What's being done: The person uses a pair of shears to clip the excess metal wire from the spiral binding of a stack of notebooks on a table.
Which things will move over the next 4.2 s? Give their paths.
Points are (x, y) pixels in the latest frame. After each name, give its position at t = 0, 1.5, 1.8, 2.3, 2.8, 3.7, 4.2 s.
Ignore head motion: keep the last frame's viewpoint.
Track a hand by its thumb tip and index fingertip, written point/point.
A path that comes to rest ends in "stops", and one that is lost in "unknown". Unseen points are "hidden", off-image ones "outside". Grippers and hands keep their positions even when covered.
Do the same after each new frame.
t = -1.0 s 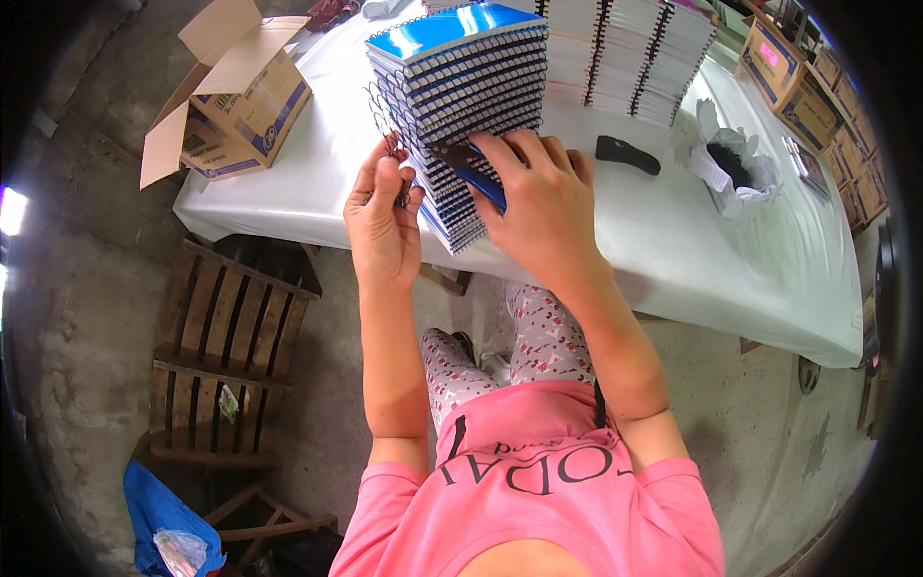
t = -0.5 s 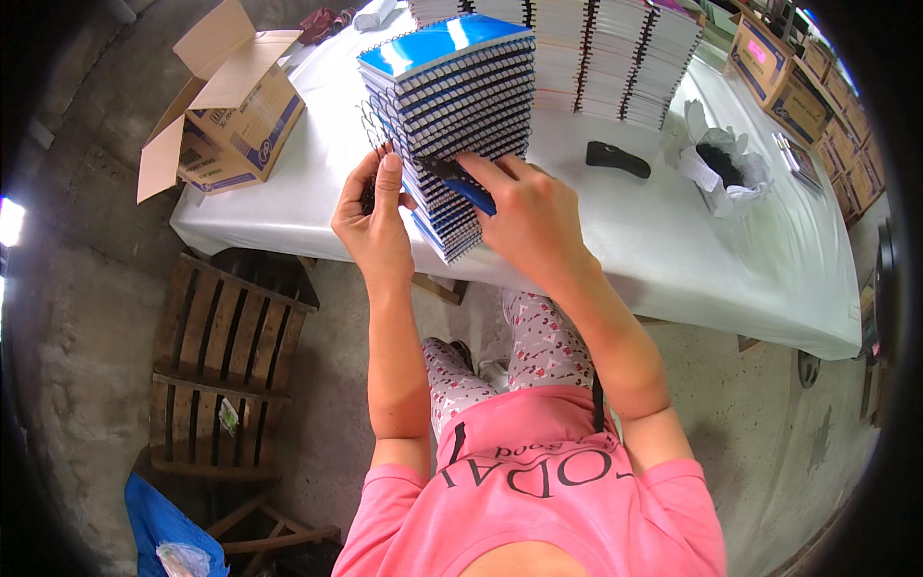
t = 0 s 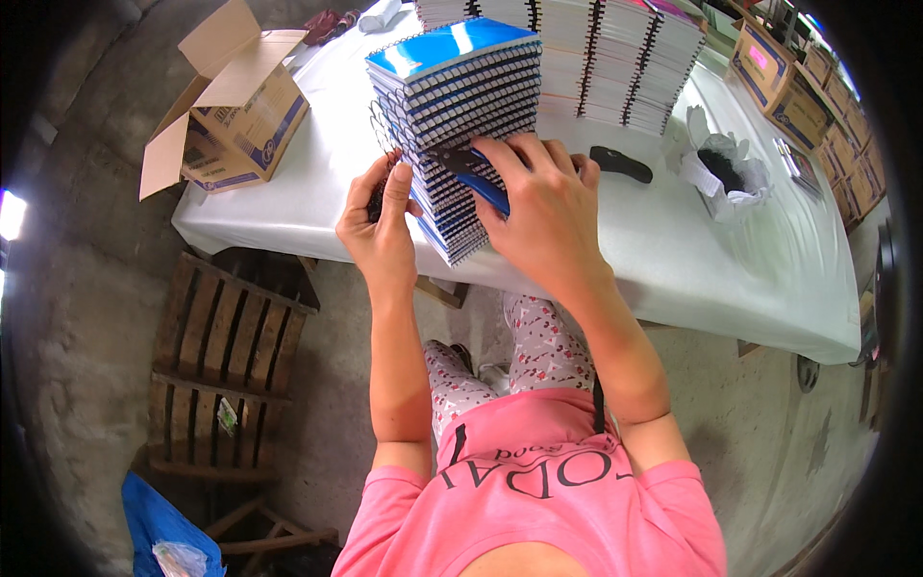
blue-handled shears: (473, 175) (668, 247) (658, 231) (556, 183) (474, 166) (466, 174) (472, 157)
left hand: (401, 164)/(395, 155) (747, 148)/(728, 128) (786, 212)/(782, 172) (411, 141)/(384, 123) (399, 137)/(396, 127) (392, 135)/(389, 129) (390, 136)/(389, 136)
right hand: (485, 193)/(484, 150) (663, 258)/(676, 231) (666, 267)/(674, 238) (566, 207)/(558, 147) (490, 191)/(483, 137) (486, 194)/(476, 152) (483, 177)/(482, 128)

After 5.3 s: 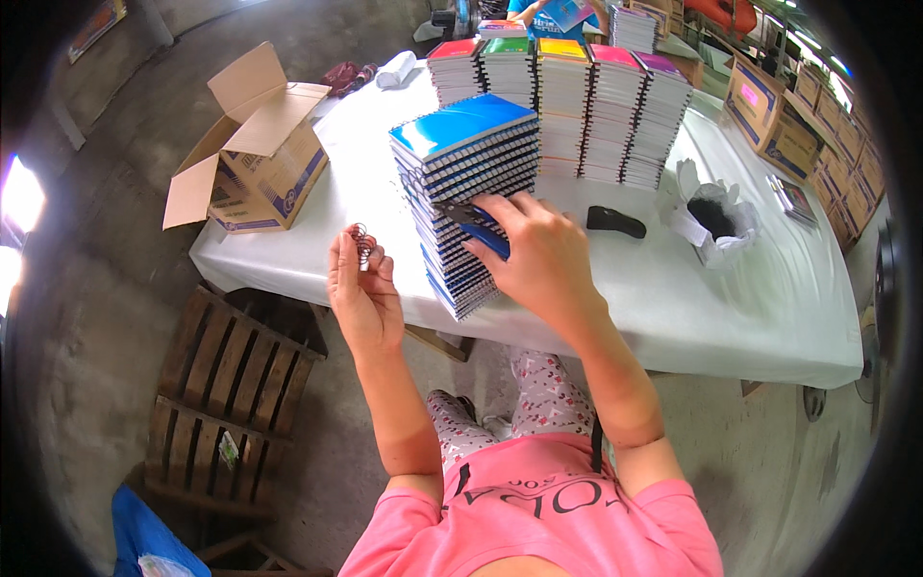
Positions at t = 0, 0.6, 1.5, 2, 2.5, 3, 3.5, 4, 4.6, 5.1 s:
blue-handled shears: (475, 224) (474, 216) (472, 216) (494, 211) (481, 202) (479, 205) (471, 207) (480, 211) (475, 196) (481, 198)
bunch of black wire clippings: (362, 248) hidden hidden (393, 246) (386, 237) hidden hidden hidden hidden hidden
left hand: (350, 239)/(360, 225) (413, 190)/(416, 215) (406, 193)/(416, 220) (376, 215)/(396, 225) (343, 192)/(377, 173) (398, 172)/(410, 193) (401, 178)/(409, 196) (408, 179)/(408, 189) (404, 179)/(407, 182) (405, 180)/(409, 182)
right hand: (480, 242)/(482, 206) (476, 235)/(482, 191) (496, 235)/(483, 198) (496, 229)/(497, 179) (490, 219)/(489, 168) (485, 223)/(487, 173) (473, 224)/(482, 183) (487, 228)/(481, 185) (473, 215)/(481, 173) (481, 222)/(485, 181)

